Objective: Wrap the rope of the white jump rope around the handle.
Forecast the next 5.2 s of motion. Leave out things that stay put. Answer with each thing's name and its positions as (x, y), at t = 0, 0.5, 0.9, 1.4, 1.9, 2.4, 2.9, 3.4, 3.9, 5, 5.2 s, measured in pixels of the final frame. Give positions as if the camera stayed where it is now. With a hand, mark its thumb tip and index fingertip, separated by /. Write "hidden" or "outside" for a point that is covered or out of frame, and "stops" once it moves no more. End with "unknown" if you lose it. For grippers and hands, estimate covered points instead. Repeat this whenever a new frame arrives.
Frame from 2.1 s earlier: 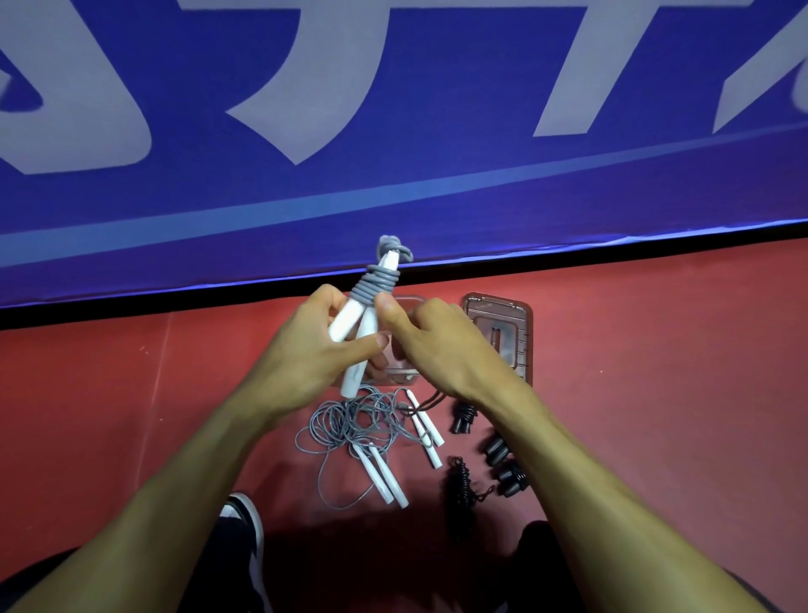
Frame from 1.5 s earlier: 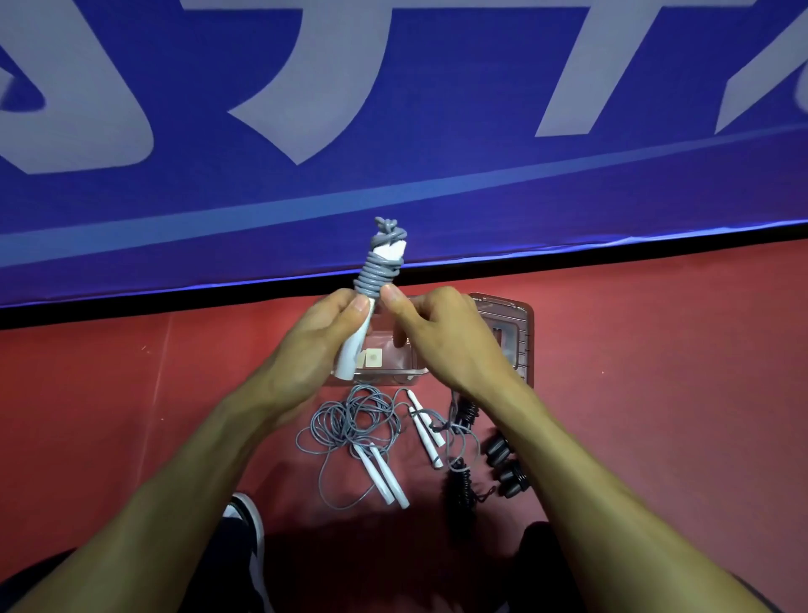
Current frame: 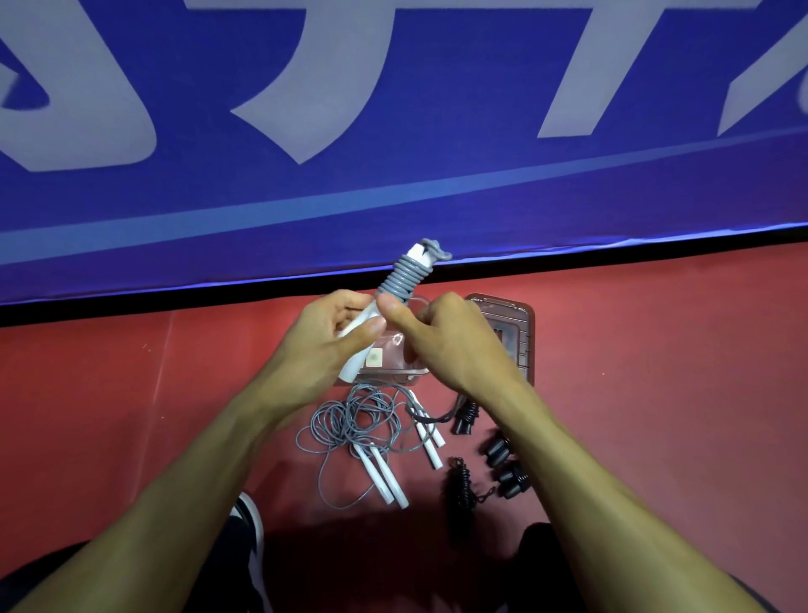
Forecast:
white jump rope with gray cord: (388, 303) (377, 311) (391, 293) (386, 300) (385, 294) (384, 296) (385, 310) (394, 289) (393, 298) (389, 284) (389, 279)
left hand: (391, 323)/(387, 311) (398, 339)/(372, 325) (382, 304)/(401, 324) (399, 336)/(376, 333) (372, 293)/(402, 315) (392, 316)/(375, 314) (393, 344)/(362, 312) (375, 308)/(374, 312) (401, 337)/(389, 306) (370, 299)/(394, 288) (382, 306)/(401, 280)
right hand: (381, 291)/(410, 358) (371, 296)/(407, 363) (392, 283)/(399, 346) (381, 287)/(415, 348) (397, 282)/(406, 351) (394, 279)/(391, 355) (369, 303)/(399, 364) (383, 285)/(397, 351) (382, 292)/(422, 353) (384, 289)/(400, 355) (388, 281)/(395, 360)

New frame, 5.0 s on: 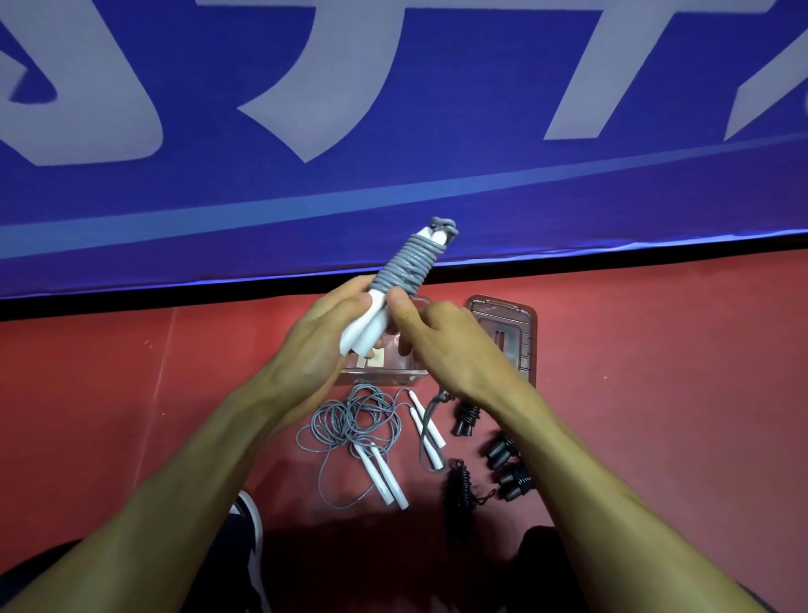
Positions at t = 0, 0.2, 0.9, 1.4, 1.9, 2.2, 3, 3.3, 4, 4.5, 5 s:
white jump rope with gray cord: (395, 283) (395, 278) (379, 297) (385, 287) (381, 275) (393, 285) (373, 292) (379, 290) (400, 290) (396, 293) (396, 304)
left hand: (376, 298)/(400, 287) (388, 305)/(407, 280) (396, 333)/(367, 298) (368, 288)/(393, 296) (383, 297)/(390, 286) (402, 306)/(379, 284) (403, 333)/(394, 301) (402, 328)/(378, 304) (391, 309)/(408, 310) (404, 329)/(388, 308) (412, 355)/(388, 316)
right hand: (391, 288)/(405, 355) (394, 280)/(400, 359) (371, 303)/(406, 365) (387, 294)/(403, 358) (390, 285)/(402, 351) (389, 283)/(397, 356) (383, 284)/(411, 359) (381, 297)/(413, 365) (391, 294)/(409, 361) (396, 296)/(413, 365) (377, 310)/(390, 358)

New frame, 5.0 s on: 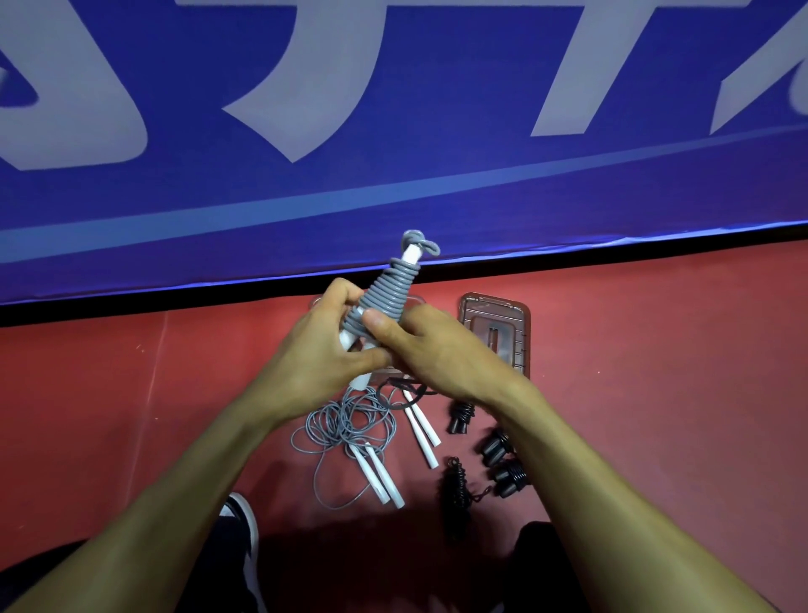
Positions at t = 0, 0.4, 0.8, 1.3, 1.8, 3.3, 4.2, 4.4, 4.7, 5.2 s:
white jump rope with gray cord: (381, 302) (379, 307) (371, 296) (371, 290) (375, 285) (371, 296) (348, 292) (340, 290) (336, 282) (341, 293)
left hand: (399, 353)/(374, 314) (389, 351)/(365, 321) (379, 335)/(372, 315) (377, 326)/(379, 301) (364, 288)/(389, 290) (378, 310)/(391, 299) (393, 333)/(373, 306) (381, 313)/(366, 299) (377, 303)/(362, 297) (375, 324)/(355, 300)
right hand: (362, 308)/(377, 356) (360, 300)/(392, 377) (357, 313)/(397, 372) (366, 295)/(406, 363) (370, 295)/(402, 360) (412, 336)/(406, 338) (383, 346)/(376, 319) (384, 345)/(376, 300) (382, 334)/(396, 335) (392, 347)/(394, 320)

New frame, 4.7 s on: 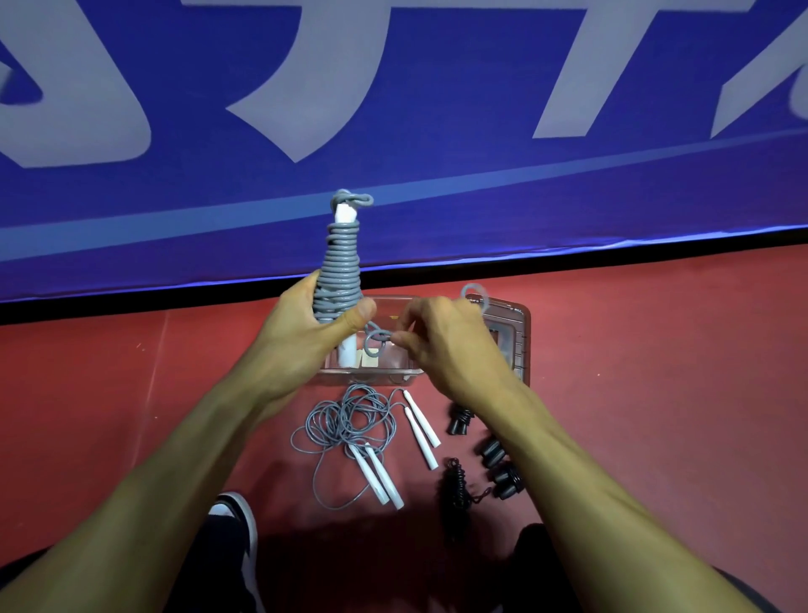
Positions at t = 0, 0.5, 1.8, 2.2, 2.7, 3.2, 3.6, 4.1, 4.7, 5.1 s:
white jump rope with gray cord: (338, 281) (343, 292) (319, 289) (340, 293) (342, 284) (357, 286) (375, 317) (365, 300) (354, 298) (382, 321)
left hand: (380, 302)/(365, 297) (377, 323)/(357, 300) (358, 322)/(332, 302) (379, 330)/(366, 303) (377, 323)/(351, 297) (366, 301)/(379, 292) (408, 363)/(372, 325) (391, 324)/(387, 306) (391, 324)/(374, 302) (407, 355)/(399, 324)
right hand: (384, 333)/(397, 334) (394, 347)/(395, 319) (415, 324)/(394, 324) (363, 339)/(364, 356) (362, 334)/(382, 344) (391, 328)/(392, 338) (410, 362)/(414, 356) (405, 347)/(401, 334) (400, 312)/(397, 354) (401, 344)/(415, 335)

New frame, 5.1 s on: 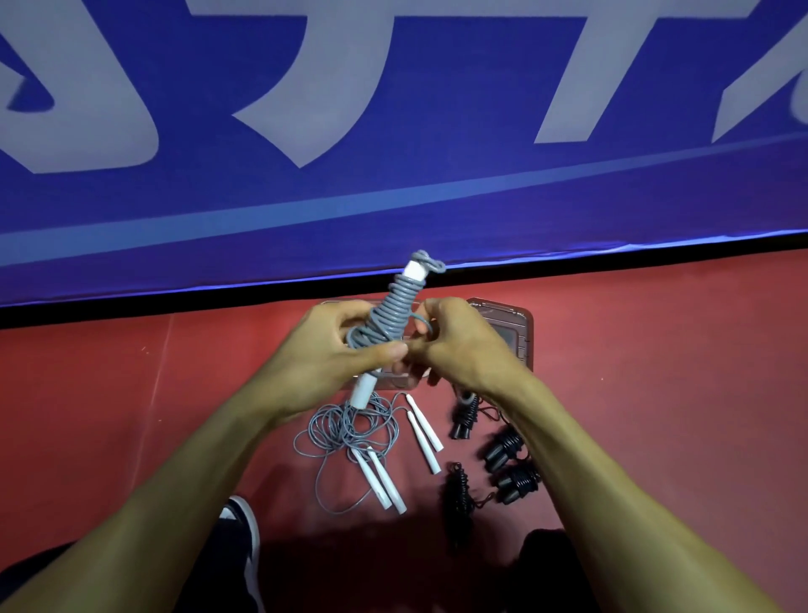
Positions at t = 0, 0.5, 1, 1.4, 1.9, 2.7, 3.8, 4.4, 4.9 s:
white jump rope with gray cord: (385, 324) (366, 314) (385, 326) (378, 323) (376, 314) (364, 322) (411, 390) (441, 473) (450, 517)
left hand: (410, 357)/(402, 327) (407, 350)/(388, 305) (407, 347)/(398, 327) (405, 340)/(392, 325) (401, 314)/(402, 315) (401, 339)/(381, 318) (408, 367)/(406, 368) (439, 461)/(438, 473) (444, 513)/(449, 518)
right hand: (404, 346)/(418, 338) (395, 346)/(403, 338) (405, 331)/(412, 354) (394, 341)/(427, 371) (410, 348)/(401, 326) (396, 328)/(406, 335) (416, 373)/(427, 385) (443, 468)/(457, 467) (453, 516)/(462, 510)

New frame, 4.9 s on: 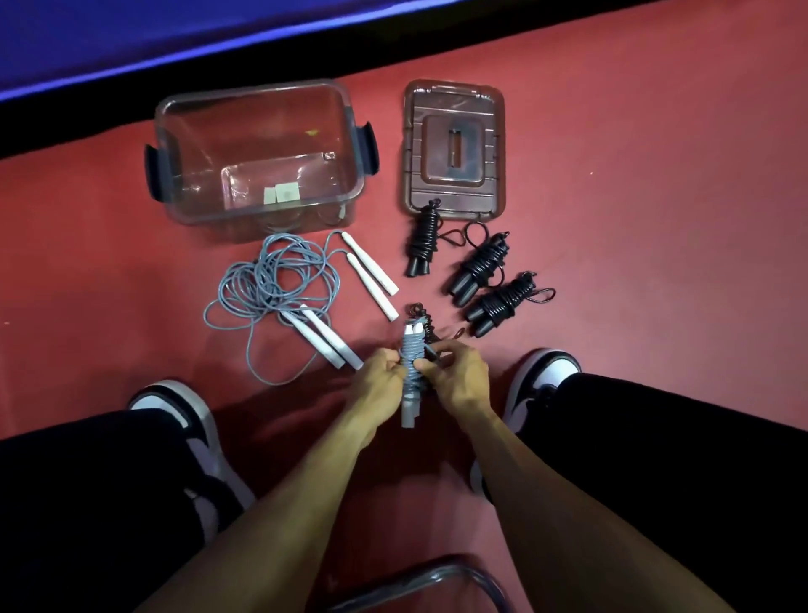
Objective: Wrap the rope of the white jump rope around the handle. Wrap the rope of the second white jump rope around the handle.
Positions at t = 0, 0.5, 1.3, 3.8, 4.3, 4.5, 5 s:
white jump rope with gray cord: (413, 367) (475, 369) (465, 375) stops
white jump rope with gray cord: (370, 274) (370, 274) (370, 274) outside (85, 147) outside outside
left hand: (404, 365)/(412, 369) (458, 368)/(467, 364) (437, 343)/(452, 339) (13, 36)/(57, 71) outside/(181, 55) outside/(145, 5) outside
right hand: (417, 365)/(427, 356) (482, 363)/(493, 359) (484, 348)/(480, 339) outside outside outside outside

